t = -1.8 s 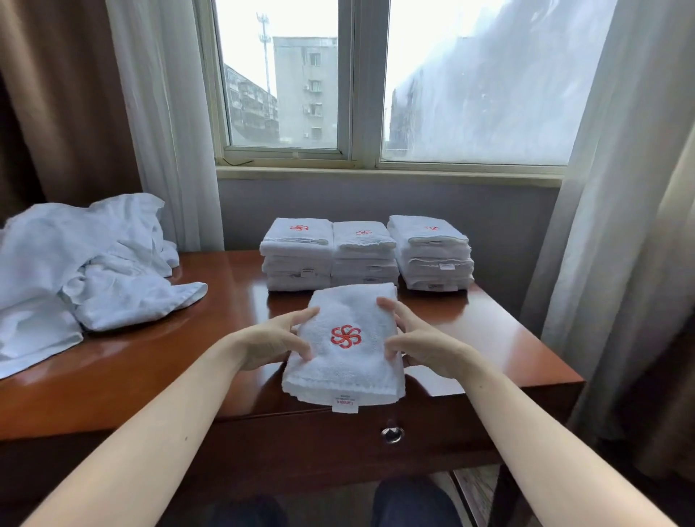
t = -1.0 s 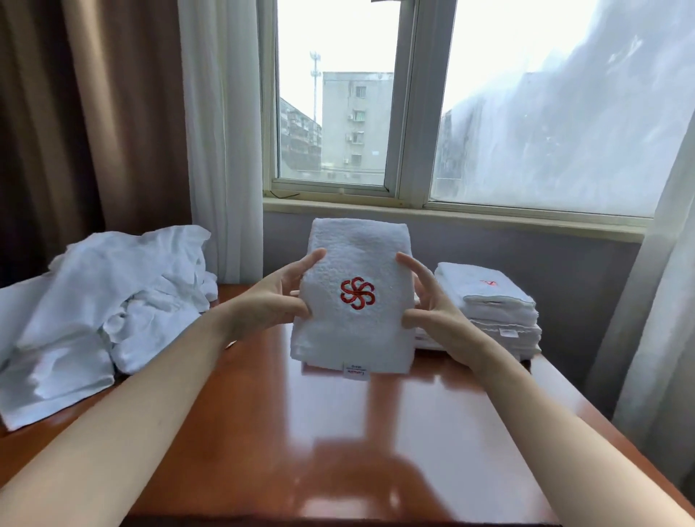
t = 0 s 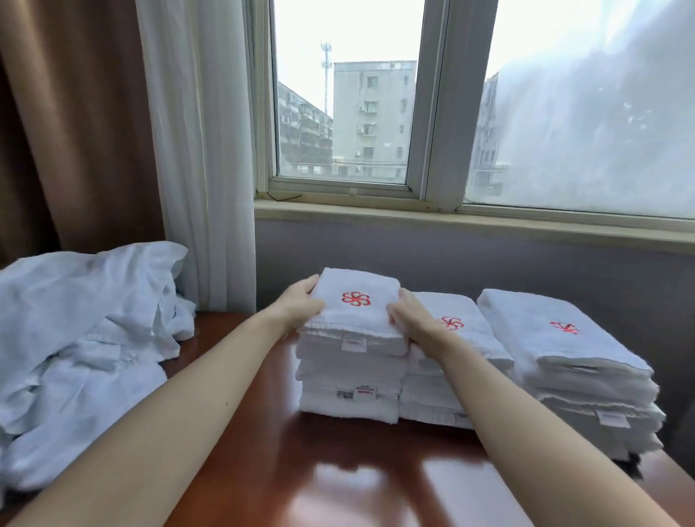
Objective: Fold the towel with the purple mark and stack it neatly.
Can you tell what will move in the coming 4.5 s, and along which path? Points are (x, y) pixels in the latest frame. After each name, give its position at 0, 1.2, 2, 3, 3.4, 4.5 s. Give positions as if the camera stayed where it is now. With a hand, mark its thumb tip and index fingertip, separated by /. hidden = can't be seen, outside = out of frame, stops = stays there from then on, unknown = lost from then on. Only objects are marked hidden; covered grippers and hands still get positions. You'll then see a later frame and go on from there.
white towel with purple flower mark: (81, 413) (81, 413) (56, 411) (286, 524) outside outside
left hand: (315, 308)/(327, 282) outside/(12, 384) outside (267, 467)/(295, 466) outside (365, 513)/(351, 519)
right hand: (394, 319)/(384, 304) (101, 395)/(75, 367) (8, 372)/(12, 350) outside outside outside

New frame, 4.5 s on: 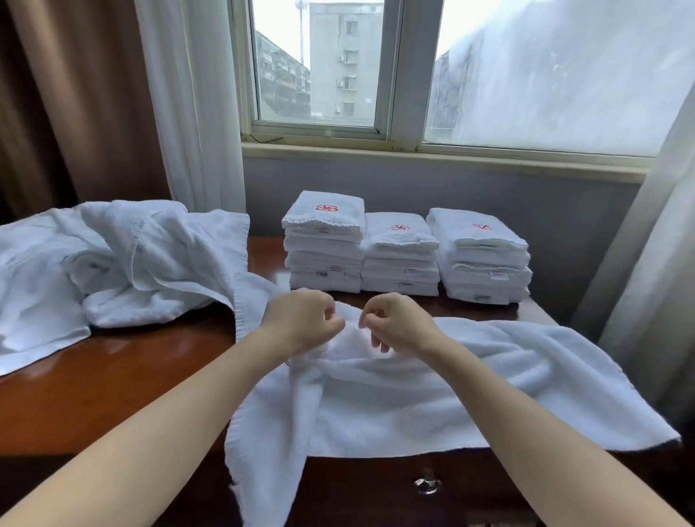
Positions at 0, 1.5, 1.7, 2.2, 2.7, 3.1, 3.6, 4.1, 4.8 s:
white towel with purple flower mark: (407, 386) (421, 373) (414, 370) (418, 368) (426, 359) (433, 354) (418, 377) (422, 391) (408, 381)
left hand: (333, 315)/(325, 323) (397, 271)/(401, 272) (434, 271)/(445, 273) (426, 256)/(429, 254) (407, 243)/(403, 246) (439, 246)/(437, 247) (474, 285)/(469, 287) (453, 315)/(452, 317) (281, 301)/(268, 278)
right hand: (372, 320)/(361, 329) (472, 293)/(484, 298) (480, 274)/(461, 261) (471, 273)/(465, 280) (560, 249)/(549, 259) (573, 228)/(561, 231) (588, 291)/(567, 290) (494, 308)/(480, 311) (357, 312)/(349, 306)

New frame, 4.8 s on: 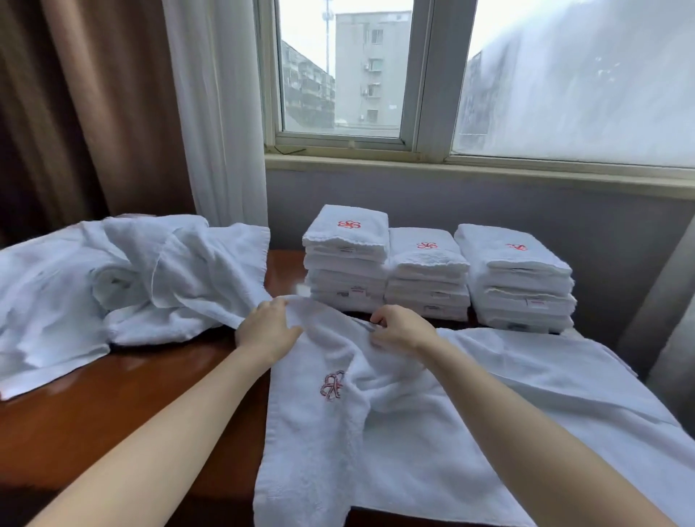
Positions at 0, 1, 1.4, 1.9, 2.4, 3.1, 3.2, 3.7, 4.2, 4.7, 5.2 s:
white towel with purple flower mark: (434, 418) (393, 388) (401, 405) (390, 402) (384, 408) (403, 408) (398, 406) (409, 412) (386, 398) (406, 390) (392, 396)
left hand: (300, 324)/(287, 298) (235, 254)/(216, 217) (235, 275)/(246, 272) (248, 321)/(223, 313) (221, 317)/(223, 299) (356, 359)/(366, 337) (356, 358)/(364, 341) (387, 342)/(373, 356) (520, 380)/(527, 355) (550, 364)/(534, 371) (534, 386)/(525, 354)
right hand: (379, 338)/(371, 331) (387, 245)/(383, 243) (349, 320)/(352, 320) (334, 348)/(317, 322) (311, 353)/(318, 351) (432, 366)/(426, 351) (441, 362)/(429, 350) (479, 366)/(468, 370) (597, 413)/(581, 385) (673, 379)/(639, 385) (566, 386)/(556, 360)

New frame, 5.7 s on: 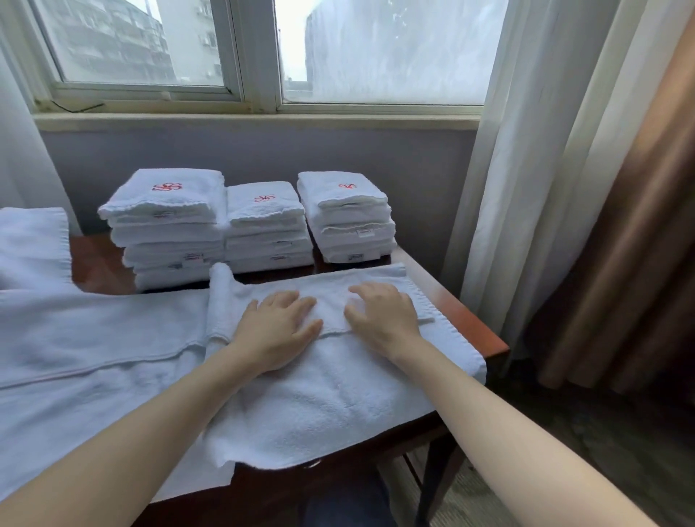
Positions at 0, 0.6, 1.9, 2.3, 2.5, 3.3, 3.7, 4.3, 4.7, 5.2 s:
white towel with purple flower mark: (201, 375) (245, 363) (225, 387) (219, 357) (214, 336) (229, 312) (209, 328) (212, 333) (226, 333) (236, 330)
left hand: (318, 318)/(313, 296) (389, 300)/(381, 275) (375, 389)/(372, 381) (332, 280)/(327, 282) (334, 259)/(325, 266) (334, 271)/(342, 255) (301, 286)/(309, 274) (370, 301)/(382, 295) (397, 297)/(404, 273) (398, 292)/(398, 281)
right hand: (352, 302)/(351, 286) (420, 277)/(410, 270) (404, 401)/(408, 374) (446, 299)/(431, 288) (437, 264)/(420, 259) (421, 263)/(412, 260) (385, 281)/(382, 270) (399, 308)/(403, 279) (429, 309)/(438, 289) (449, 288)/(444, 294)

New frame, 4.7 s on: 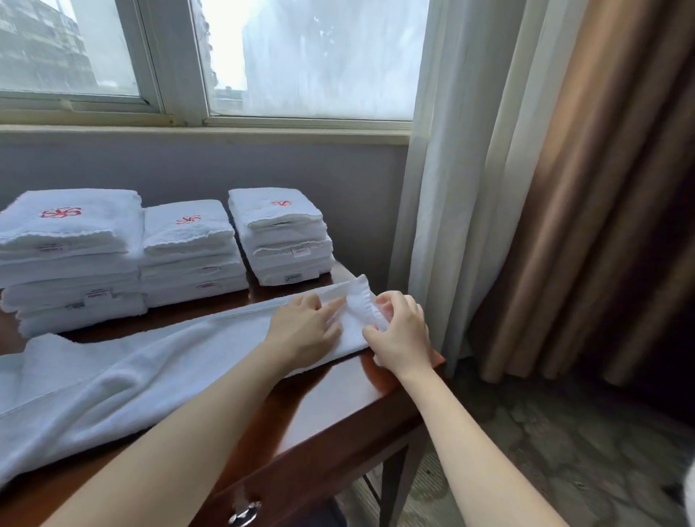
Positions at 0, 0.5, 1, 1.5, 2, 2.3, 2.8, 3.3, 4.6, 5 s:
white towel with purple flower mark: (141, 380) (153, 377) (149, 373) (112, 387) (106, 396) (139, 403) (183, 391) (175, 385) (156, 406) (140, 410)
left hand: (336, 318)/(343, 291) (337, 313)/(338, 300) (338, 313)/(334, 291) (240, 323)/(258, 298) (253, 341)/(258, 315) (294, 333)/(295, 326) (12, 386)/(51, 384) outside outside outside
right hand: (369, 327)/(377, 306) (386, 305)/(382, 312) (403, 318)/(395, 298) (279, 324)/(267, 302) (270, 326)/(267, 305) (309, 320)/(302, 301) (97, 380)/(64, 381) outside outside outside

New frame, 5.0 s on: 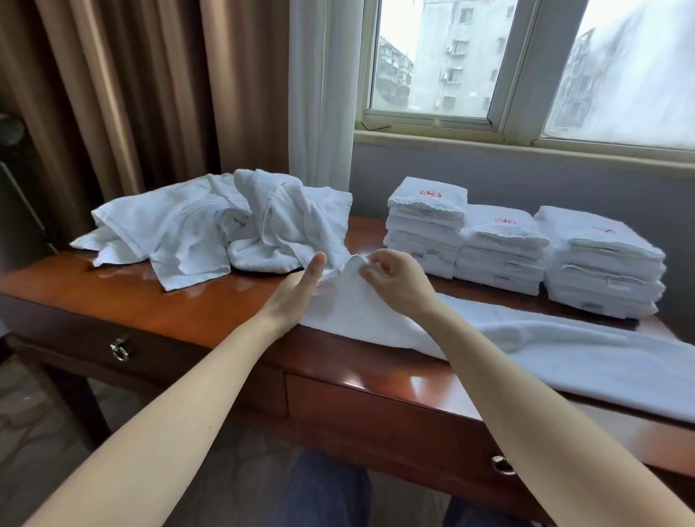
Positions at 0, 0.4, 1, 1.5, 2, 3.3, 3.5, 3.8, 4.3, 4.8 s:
white towel with purple flower mark: (478, 335) (464, 327) (456, 338) (477, 339) (446, 337) (461, 332) (459, 335) (447, 323) (416, 321) (376, 317)
left hand: (329, 252)/(345, 272) (325, 270)/(305, 278) (301, 281)/(309, 264) (384, 298)/(368, 276) (551, 339)/(548, 320) (629, 388)/(637, 361) (629, 388)/(636, 363) (633, 319)/(643, 316) (486, 286)/(495, 281) (442, 315)/(440, 295)
right hand: (364, 267)/(368, 279) (353, 245)/(359, 261) (343, 289)/(334, 278) (428, 304)/(413, 286) (596, 348)/(583, 325) (666, 370)/outside (671, 372)/(687, 368) (653, 326)/(673, 303) (537, 283)/(526, 256) (487, 305)/(480, 291)

